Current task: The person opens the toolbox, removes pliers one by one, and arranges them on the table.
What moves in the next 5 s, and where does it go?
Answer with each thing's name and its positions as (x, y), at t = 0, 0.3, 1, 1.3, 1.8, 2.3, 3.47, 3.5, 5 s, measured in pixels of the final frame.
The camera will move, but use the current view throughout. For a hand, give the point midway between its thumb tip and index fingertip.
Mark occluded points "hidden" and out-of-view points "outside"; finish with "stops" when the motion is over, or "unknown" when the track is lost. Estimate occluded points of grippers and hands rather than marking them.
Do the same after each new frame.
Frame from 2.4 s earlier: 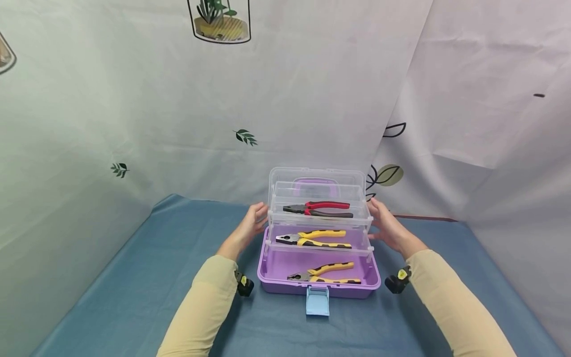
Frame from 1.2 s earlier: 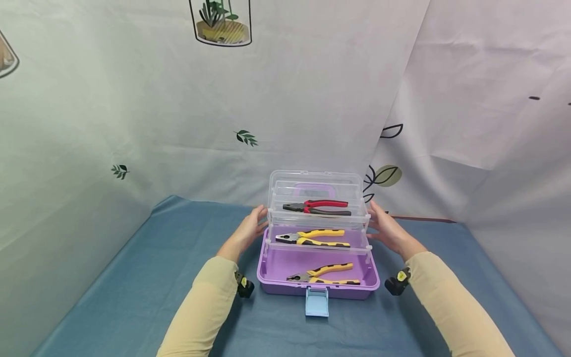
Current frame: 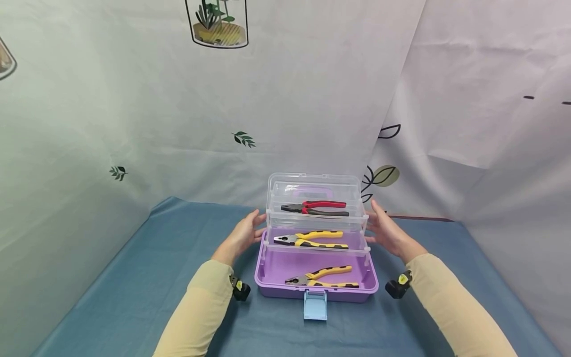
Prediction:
left hand: (257, 214) (257, 215) (259, 226) (258, 231) (259, 248) (260, 257) stops

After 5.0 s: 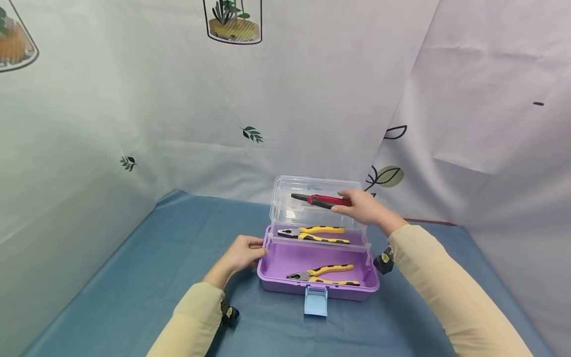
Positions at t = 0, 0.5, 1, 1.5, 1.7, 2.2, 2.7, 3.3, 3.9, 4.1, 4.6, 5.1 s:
red and black pliers: (322, 200) (326, 200) (326, 198) (327, 198) (326, 198) (327, 199) (334, 195) (346, 196) (355, 201) (358, 203) (365, 208) (372, 212)
right hand: (332, 201) (338, 202) (337, 204) (336, 205) (334, 208) (335, 208) (342, 205) (355, 210) (362, 216) (364, 219) (371, 224) (377, 229)

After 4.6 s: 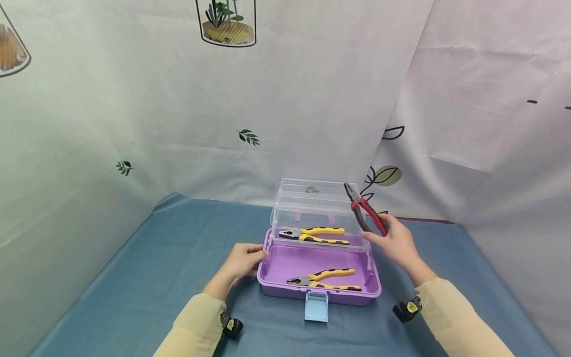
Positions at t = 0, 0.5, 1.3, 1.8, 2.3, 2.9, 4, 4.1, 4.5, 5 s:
red and black pliers: (363, 209) (370, 213) (381, 222) (386, 228) (391, 233) (394, 241) (393, 250) stops
right hand: (369, 225) (376, 231) (387, 240) (392, 246) (399, 252) (403, 258) (401, 267) (401, 268) (399, 272) (396, 275)

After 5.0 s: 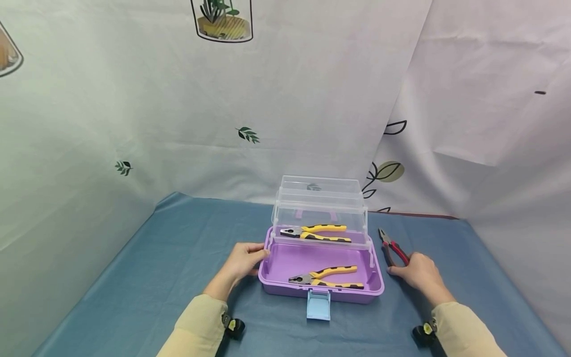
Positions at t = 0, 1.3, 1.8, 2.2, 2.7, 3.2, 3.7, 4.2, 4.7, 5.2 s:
red and black pliers: (393, 249) (384, 261) stops
right hand: (399, 273) (372, 236) (355, 229) (343, 231) (338, 234) (332, 233) (328, 233) (332, 238) (329, 241) (327, 238)

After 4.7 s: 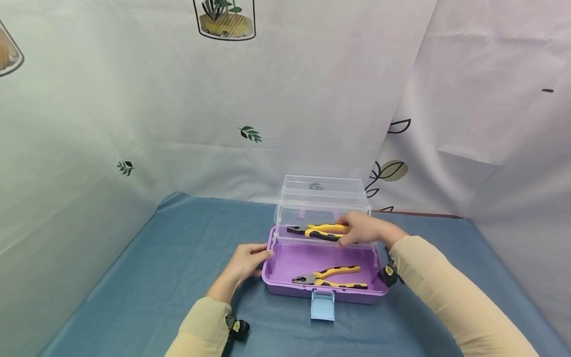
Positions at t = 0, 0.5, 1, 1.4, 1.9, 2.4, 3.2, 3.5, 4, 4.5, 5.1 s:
yellow and black pliers: (320, 231) (321, 230) (323, 229) (325, 230) (331, 226) (338, 225) (354, 225) (359, 227) (366, 233) (374, 237) (385, 240)
right hand: (333, 241) (330, 238) (333, 235) (335, 235) (343, 235) (349, 236) (366, 238) (371, 241) (378, 249) (382, 253) (393, 255)

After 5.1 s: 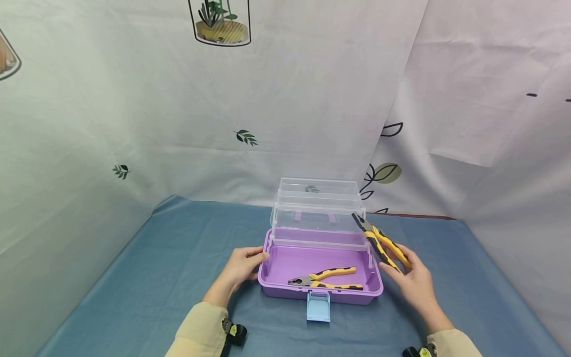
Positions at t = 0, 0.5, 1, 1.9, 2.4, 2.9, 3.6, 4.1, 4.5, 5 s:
yellow and black pliers: (379, 241) (389, 242) (398, 243) (412, 241) (416, 242) (417, 244) (416, 246) stops
right hand: (387, 256) (398, 257) (407, 258) (422, 258) (427, 259) (428, 260) (428, 262) (427, 261) (426, 261) (425, 268)

